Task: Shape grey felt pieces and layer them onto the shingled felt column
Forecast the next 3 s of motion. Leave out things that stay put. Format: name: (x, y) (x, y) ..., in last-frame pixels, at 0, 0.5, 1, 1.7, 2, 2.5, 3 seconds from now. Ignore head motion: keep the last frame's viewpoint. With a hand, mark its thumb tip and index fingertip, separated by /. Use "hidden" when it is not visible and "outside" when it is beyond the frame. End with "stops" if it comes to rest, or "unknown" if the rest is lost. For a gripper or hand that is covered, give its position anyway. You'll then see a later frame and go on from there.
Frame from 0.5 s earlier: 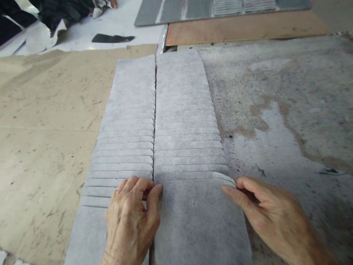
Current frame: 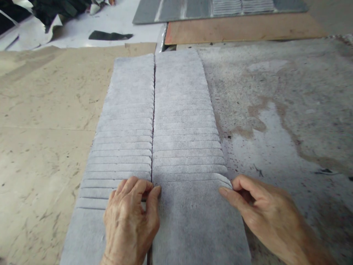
left hand: (155, 187)/(152, 195) (155, 189)/(147, 181) (163, 191)/(154, 191) (156, 191)/(155, 198) (156, 190)/(154, 197) (154, 192)/(154, 186) (157, 208)/(165, 197)
right hand: (225, 185)/(241, 203) (229, 190)/(231, 175) (224, 190)/(232, 194) (225, 190)/(246, 211) (225, 190)/(249, 211) (228, 192)/(228, 184) (213, 220)/(202, 197)

